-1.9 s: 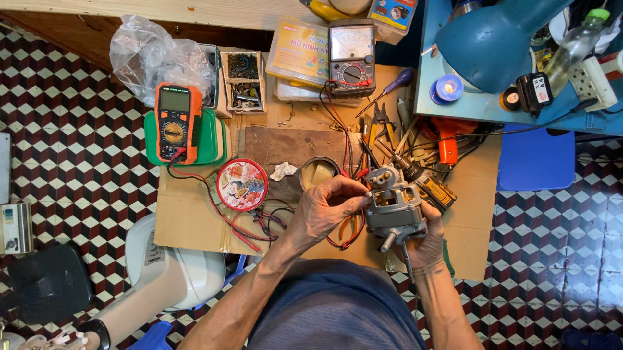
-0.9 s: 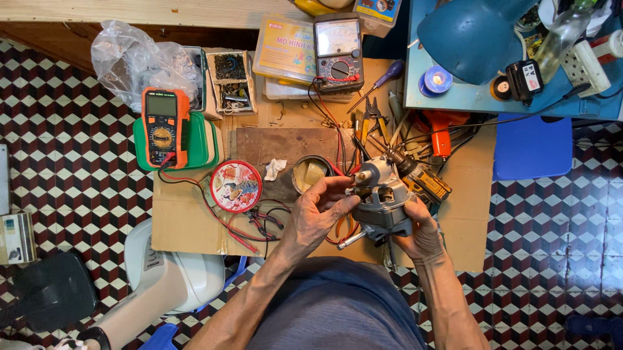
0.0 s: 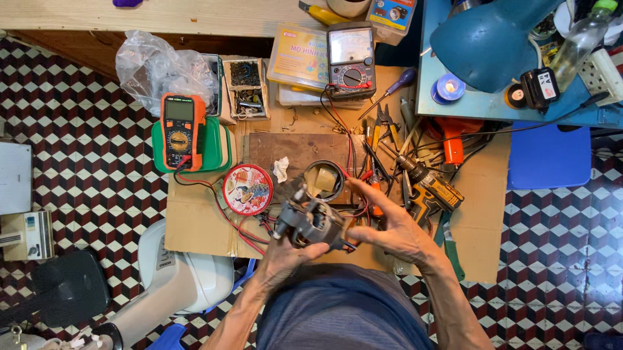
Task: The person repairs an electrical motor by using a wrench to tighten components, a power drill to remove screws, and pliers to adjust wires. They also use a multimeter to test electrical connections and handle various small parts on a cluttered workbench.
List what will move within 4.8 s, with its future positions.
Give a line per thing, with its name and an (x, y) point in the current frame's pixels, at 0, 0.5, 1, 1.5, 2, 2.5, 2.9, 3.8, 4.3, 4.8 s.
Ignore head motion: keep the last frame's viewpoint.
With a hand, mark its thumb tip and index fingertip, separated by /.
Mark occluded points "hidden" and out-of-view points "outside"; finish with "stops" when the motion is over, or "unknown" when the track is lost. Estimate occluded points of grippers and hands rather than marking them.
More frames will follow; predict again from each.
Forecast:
grey electric fan motor: (309, 221) (290, 176) (310, 175) (313, 178) (305, 173) (319, 156) hidden hidden hidden hidden
left hand: (324, 246)/(320, 213) (314, 195)/(301, 177) (331, 191)/(302, 161) (331, 195)/(302, 161) (323, 197)/(287, 154) (394, 230)/(395, 216) outside/(617, 299) outside outside outside
right hand: (356, 233)/(360, 181) (363, 213)/(369, 197) (345, 213)/(354, 194) (336, 214)/(346, 197) (350, 220)/(358, 203) (539, 288)/(517, 270) outside outside outside outside

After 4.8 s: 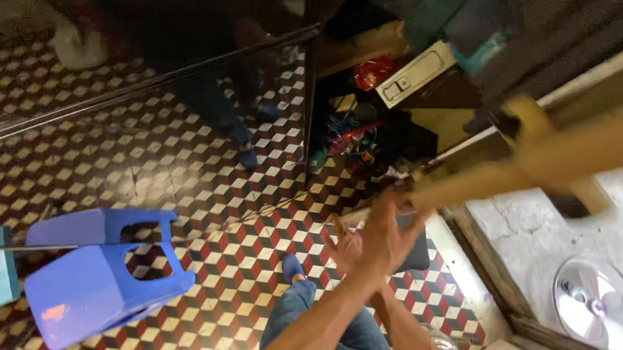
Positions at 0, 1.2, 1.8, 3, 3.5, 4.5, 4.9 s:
metal pipe with round disc base: hidden (448, 148) (436, 131) (356, 278) outside outside hidden
cream wooden door with knob: (506, 165) (549, 252) (549, 252) (549, 252) (549, 252) hidden hidden
left hand: (429, 216)/(401, 203) (413, 220)/(405, 208) (404, 205)/(394, 193) (339, 287)/(333, 274) outside outside outside
right hand: (326, 238)/(336, 218) (450, 153)/(454, 147) (431, 149)/(437, 137) (368, 290)/(371, 277) outside outside unknown

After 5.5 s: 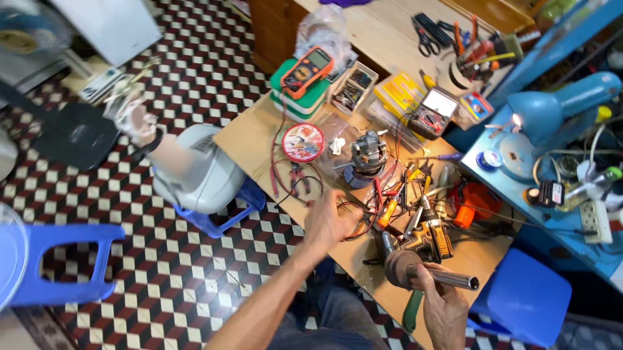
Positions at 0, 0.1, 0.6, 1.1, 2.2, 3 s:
grey electric fan motor: (368, 151) (368, 151) (360, 171) (356, 168) (344, 137) (337, 142)
metal pipe with round disc base: (421, 273) (418, 268) (403, 202) (387, 163) (370, 153) (370, 153)
open round tin can: (359, 174) (359, 174) hidden hidden (353, 155) (345, 162)
left hand: (362, 213)/(342, 194) (357, 197)/(335, 171) (361, 185)/(368, 153) (350, 167)/(361, 139) (357, 139)/(349, 112) (353, 143)/(342, 119)
right hand: (422, 271)/(422, 267) (419, 267)/(421, 265) (398, 211)/(403, 212) (381, 176)/(384, 176) (382, 195)/(388, 192) (368, 167)/(374, 161)

